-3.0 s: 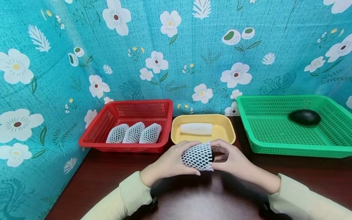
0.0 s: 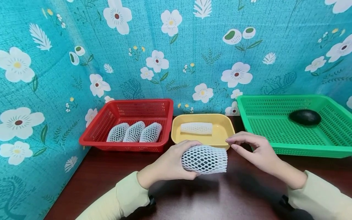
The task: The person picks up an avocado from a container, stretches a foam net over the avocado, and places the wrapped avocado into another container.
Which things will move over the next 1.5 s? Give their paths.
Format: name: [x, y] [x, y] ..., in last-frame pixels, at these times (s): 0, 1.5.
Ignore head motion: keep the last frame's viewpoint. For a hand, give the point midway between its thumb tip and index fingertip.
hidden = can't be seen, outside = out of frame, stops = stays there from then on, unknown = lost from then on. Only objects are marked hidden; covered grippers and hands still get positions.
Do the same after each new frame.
avocado in white foam net: [203, 159] [176, 136]
left hand: [204, 161] [177, 138]
right hand: [233, 146] [281, 118]

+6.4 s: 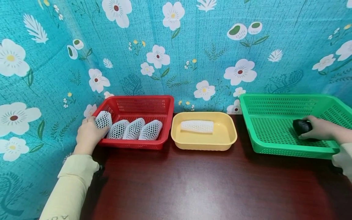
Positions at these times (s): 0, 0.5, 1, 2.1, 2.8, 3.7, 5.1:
avocado in white foam net: [103, 120] [103, 121] [103, 120] [96, 124] [100, 126] stops
dark green avocado: hidden hidden [309, 126] [302, 123] [285, 127] [263, 137] [226, 162]
left hand: [102, 124] [102, 122] [105, 116] [123, 116] [140, 114] [162, 116] [200, 118]

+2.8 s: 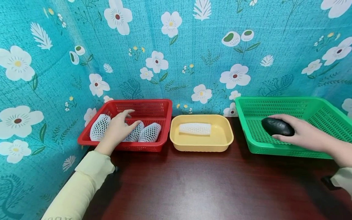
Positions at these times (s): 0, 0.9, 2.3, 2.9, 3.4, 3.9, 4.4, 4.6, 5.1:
dark green avocado: [278, 127] [257, 136] [223, 161] [215, 167] [211, 170] stops
white foam net sleeve: [195, 129] [195, 129] [195, 129] [195, 129] [195, 129] [201, 129] [200, 130] [201, 130] [203, 128]
left hand: [139, 117] [161, 118] [197, 120] [203, 123] [203, 126] [200, 126] [194, 128] stops
right hand: [275, 127] [253, 136] [219, 161] [212, 169] [209, 172] stops

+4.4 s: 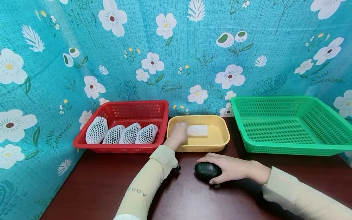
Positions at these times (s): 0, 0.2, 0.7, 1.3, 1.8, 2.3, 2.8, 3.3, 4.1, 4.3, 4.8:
white foam net sleeve: [196, 130] [197, 130] [199, 128] [200, 127] [204, 127] [202, 129] [199, 131] [197, 137] [191, 143] [191, 147] [188, 151]
left hand: [191, 128] [190, 128] [192, 127] [195, 126] [196, 125] [196, 129] [193, 132] [190, 140] [192, 147] [194, 145] [192, 148]
right hand: [206, 172] [207, 172] [206, 171] [206, 170] [208, 164] [217, 152] [223, 141] [218, 141] [210, 149] [209, 151] [209, 153]

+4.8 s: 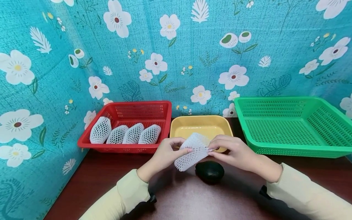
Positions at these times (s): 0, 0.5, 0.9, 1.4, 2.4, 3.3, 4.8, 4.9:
white foam net sleeve: [192, 152] [192, 151] [191, 152] [194, 152] [189, 155] [189, 155] [184, 149] [182, 148]
left hand: [195, 149] [189, 146] [193, 148] [198, 147] [193, 151] [190, 148] [189, 151] [187, 151]
right hand: [212, 154] [217, 154] [212, 151] [207, 153] [206, 154] [206, 162] [204, 154] [205, 153]

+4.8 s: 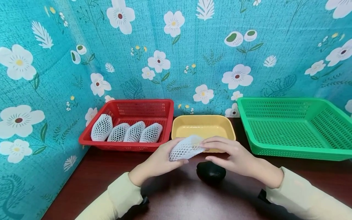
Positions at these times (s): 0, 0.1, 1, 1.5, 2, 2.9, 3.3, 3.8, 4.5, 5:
dark green avocado: [211, 172] [211, 172] [211, 172] [213, 172] [212, 172] [215, 163] [217, 158] [216, 156] [213, 155] [209, 156]
white foam net sleeve: [186, 149] [184, 148] [175, 155] [177, 157] [178, 160] [179, 158] [180, 157] [184, 157] [193, 155] [193, 155]
left hand: [192, 151] [189, 151] [179, 158] [180, 160] [181, 162] [182, 161] [183, 161] [187, 160] [196, 157] [197, 156]
right hand: [207, 154] [208, 153] [215, 162] [212, 169] [212, 172] [217, 164] [219, 159] [218, 158] [216, 156] [212, 156]

